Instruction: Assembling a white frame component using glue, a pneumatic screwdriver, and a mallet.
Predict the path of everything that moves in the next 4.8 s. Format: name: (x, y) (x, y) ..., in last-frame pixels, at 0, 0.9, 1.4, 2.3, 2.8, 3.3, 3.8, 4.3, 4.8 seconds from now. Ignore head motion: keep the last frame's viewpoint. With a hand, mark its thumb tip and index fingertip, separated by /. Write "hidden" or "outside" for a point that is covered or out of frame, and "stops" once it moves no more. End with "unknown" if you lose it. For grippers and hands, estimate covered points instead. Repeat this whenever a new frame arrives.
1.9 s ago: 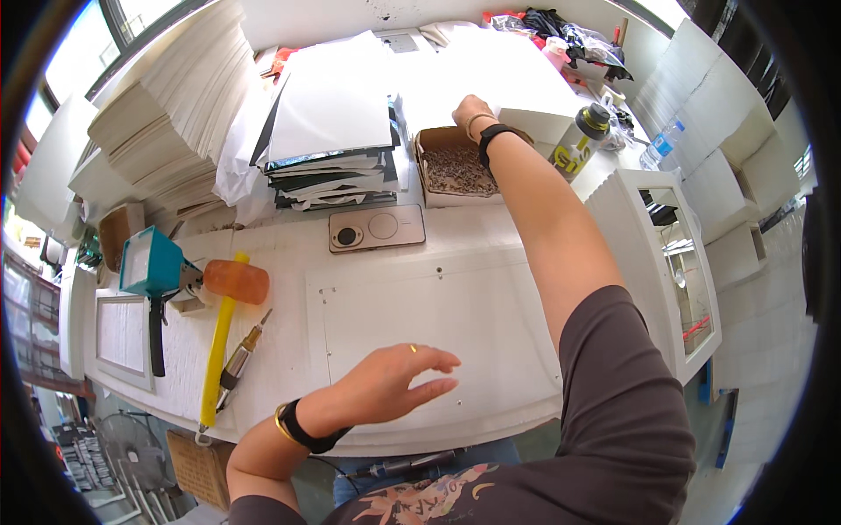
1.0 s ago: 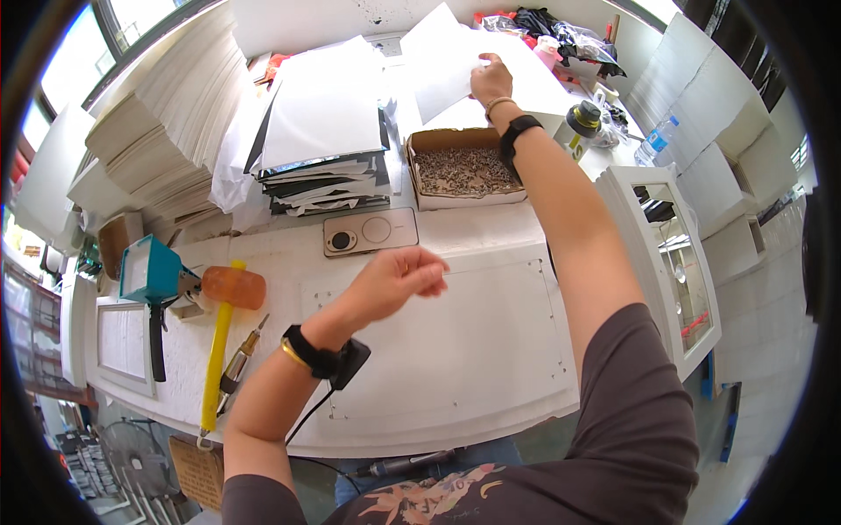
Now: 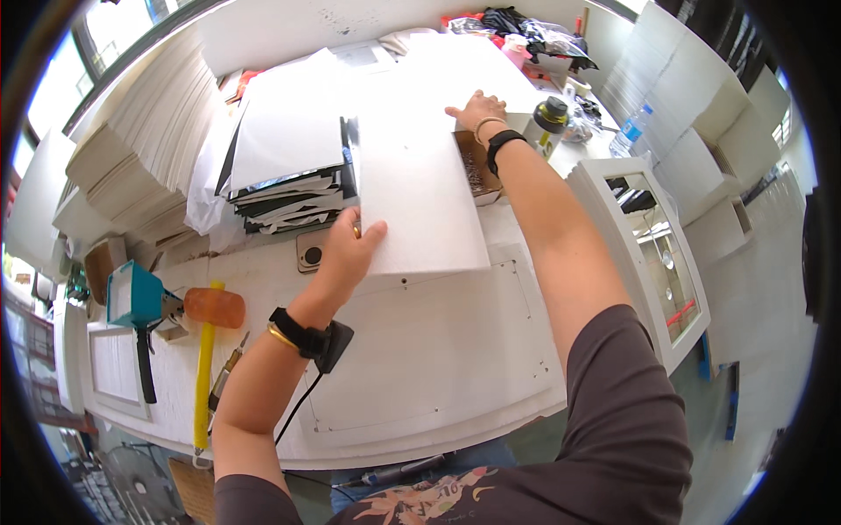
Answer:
small white foam sheet: (415, 194) (451, 266) (617, 329) (672, 283) (661, 250) hidden hidden hidden hidden
large white foam sheet: (473, 74) (500, 37) (746, 177) (760, 273) (733, 256) (663, 250) (652, 263) (652, 264) (675, 289)
left hand: (383, 224)/(378, 218) (379, 290)/(398, 296) (545, 342)/(551, 335) (650, 312)/(648, 294) (653, 312)/(654, 287) (654, 282)/(634, 280) (640, 281)/(617, 298) (646, 281)/(625, 300) (472, 329)/(445, 340)
right hand: (451, 112)/(482, 99) outside/(568, 7) unknown

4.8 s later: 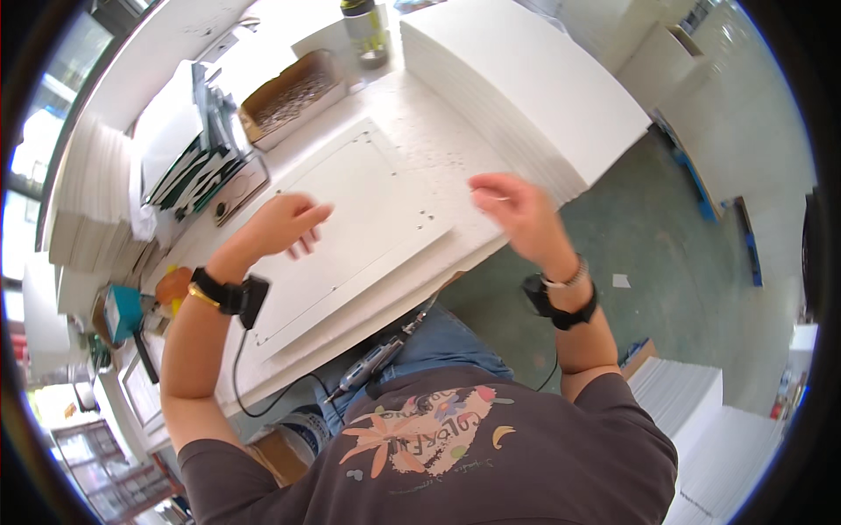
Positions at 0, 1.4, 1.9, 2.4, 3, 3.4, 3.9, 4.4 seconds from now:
white framed mirror door: (342, 239) (283, 294) (427, 82) (552, 50) (543, 65) (537, 64) stops
left hand: (327, 208)/(316, 229) (140, 344)/(118, 338) (221, 70)/(221, 52) (491, 80)/(445, 74) (490, 87)/(465, 71) (487, 87)/(472, 76) (488, 88)/(468, 71) (489, 94)/(463, 71)
right hand: (480, 195)/(477, 187) (549, 141)/(524, 92) (645, 152)/(629, 144) (648, 130)/(640, 112) (624, 125)/(623, 120) (620, 126)/(618, 122) (606, 127)/(606, 152) (600, 133)/(608, 161)

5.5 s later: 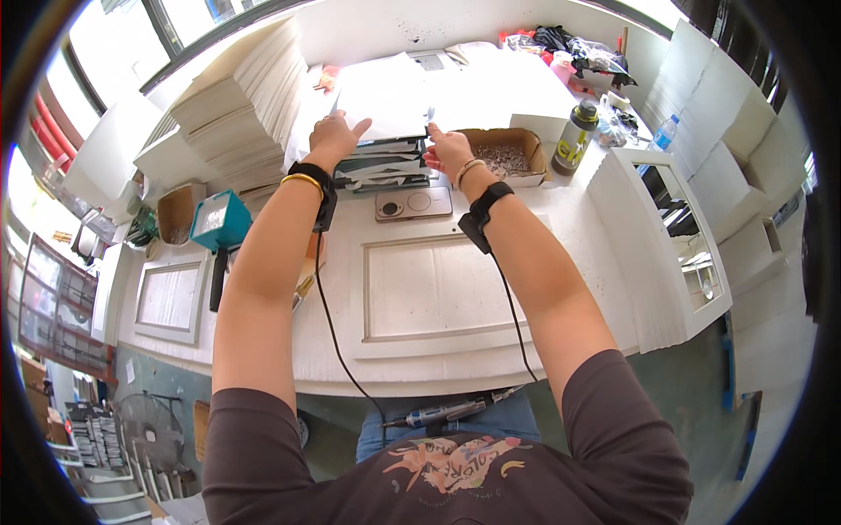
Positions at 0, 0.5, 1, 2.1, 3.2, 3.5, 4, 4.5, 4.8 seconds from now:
thin white paper sheet: (384, 98) (378, 94) (315, 122) (304, 139) hidden hidden hidden hidden hidden
mirror pane with dark back: hidden (413, 122) (391, 102) (449, 90) (461, 216) (454, 210) (471, 252) (467, 291) (460, 288)
left hand: (366, 121)/(343, 116) (359, 121)/(347, 127) (304, 149)/(309, 142) (309, 97)/(308, 92) (340, 173)/(345, 167) (339, 173)/(342, 167) (343, 261)/(346, 246) (365, 332)/(371, 310) (369, 328)/(372, 309)
right hand: (429, 125)/(431, 140) (435, 128)/(433, 138) (459, 125)/(451, 129) (580, 114)/(567, 114) (584, 175)/(577, 168) (565, 165)/(560, 159) (579, 243)/(575, 233) (558, 312)/(555, 303) (558, 310)/(557, 299)

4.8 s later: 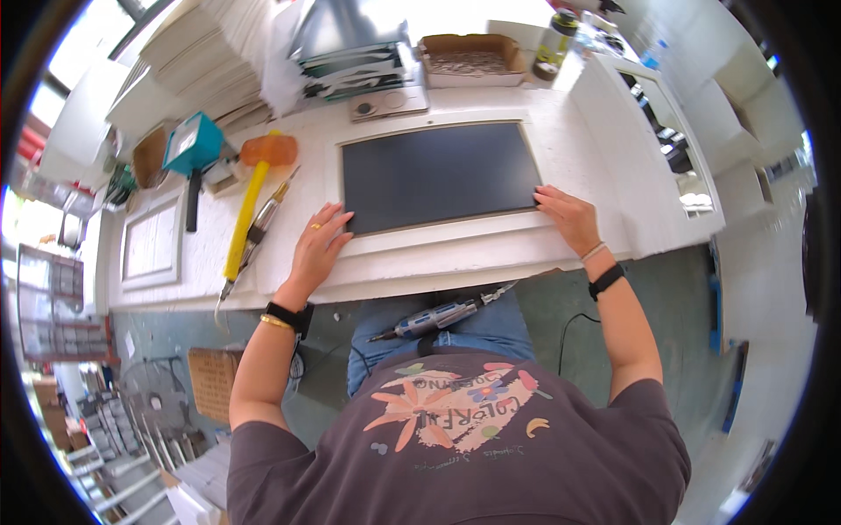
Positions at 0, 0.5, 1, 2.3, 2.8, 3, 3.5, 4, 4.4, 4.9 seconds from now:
mirror pane with dark back: (438, 176) (435, 176) (429, 176) (411, 185) stops
teal glue roller with black handle: (195, 148) (195, 148) (195, 148) (201, 157) (177, 144) (189, 140) (354, 117) (356, 120) (367, 132) (491, 110)
left hand: (347, 234)/(349, 213) (401, 257)/(381, 214) (384, 251)/(364, 213) (245, 183)/(224, 182) (253, 168)/(219, 182) (252, 176)/(215, 184) (272, 208)/(251, 177) (363, 219)/(325, 193) (368, 221)/(332, 192) (365, 220)/(335, 190)
right hand: (544, 207)/(541, 195) (491, 238)/(496, 201) (452, 239)/(470, 204) (201, 191)/(206, 194) (184, 182)/(187, 184) (219, 178)/(228, 181) (410, 164)/(411, 148) (427, 151)/(411, 149) (412, 152)/(402, 149) (518, 134)/(503, 121)

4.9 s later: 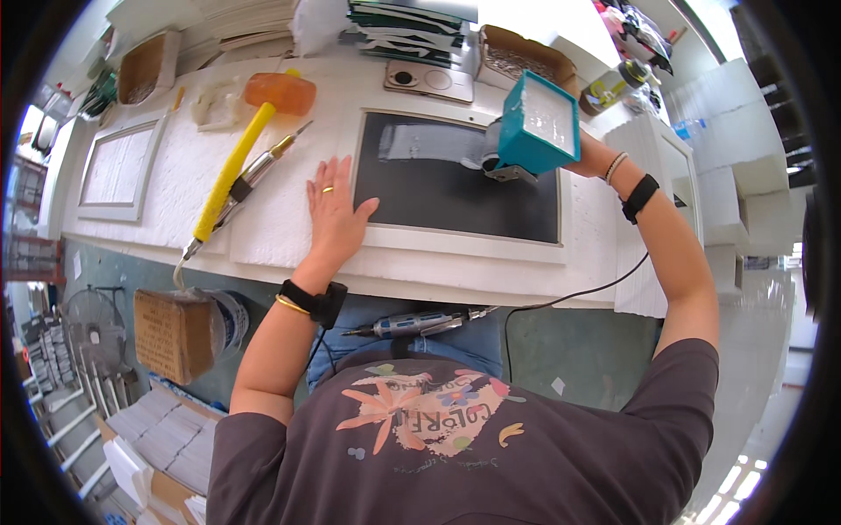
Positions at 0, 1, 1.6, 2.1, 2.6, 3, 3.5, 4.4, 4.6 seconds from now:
teal glue roller with black handle: (537, 129) (416, 141) (555, 180) (585, 199) (522, 138) (322, 71) (174, 63) (193, 68) (190, 74)
left hand: (371, 201)/(346, 159) (338, 190)/(331, 157) (335, 193)/(335, 161) (324, 200)/(325, 178) (466, 253)/(476, 244) (339, 154)/(358, 143) (166, 116)/(187, 121) (173, 112)/(185, 122) (168, 117)/(165, 125)
right hand: (552, 160)/(542, 142) (457, 183)/(448, 162) (562, 216)/(547, 188) (597, 239)/(592, 216) (529, 216)/(534, 218) (307, 130)/(331, 133) (217, 124)/(228, 143) (443, 193)/(423, 215) (454, 220)/(439, 243)

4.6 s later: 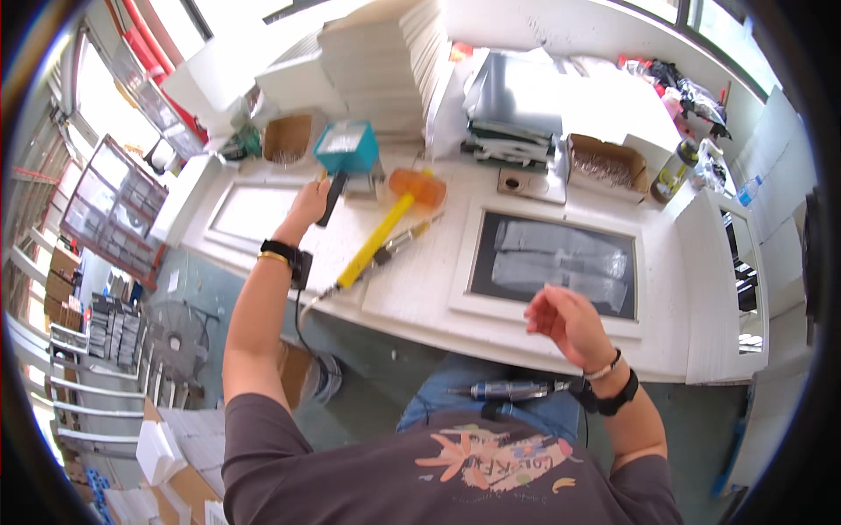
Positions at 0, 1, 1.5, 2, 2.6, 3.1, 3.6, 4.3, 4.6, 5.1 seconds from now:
white backing board: hidden (400, 6) outside outside (529, 223) (591, 243) (570, 261) (563, 254) (568, 259) (562, 262)
left hand: (325, 181)/(320, 187) (395, 27)/(392, 32) outside outside (418, 158)/(431, 162) (441, 191)/(450, 196) (472, 242)/(472, 219) (488, 249)/(487, 221) (494, 255)/(493, 227) (483, 263)/(483, 229)
right hand: (550, 288)/(539, 305) (587, 340)/(577, 345) (575, 346)/(566, 353) (579, 352)/(569, 361) (696, 257)/(665, 241) (685, 297)/(685, 283) (659, 290)/(660, 281) (649, 283)/(648, 273) (652, 293)/(651, 282) (645, 291)/(644, 283)

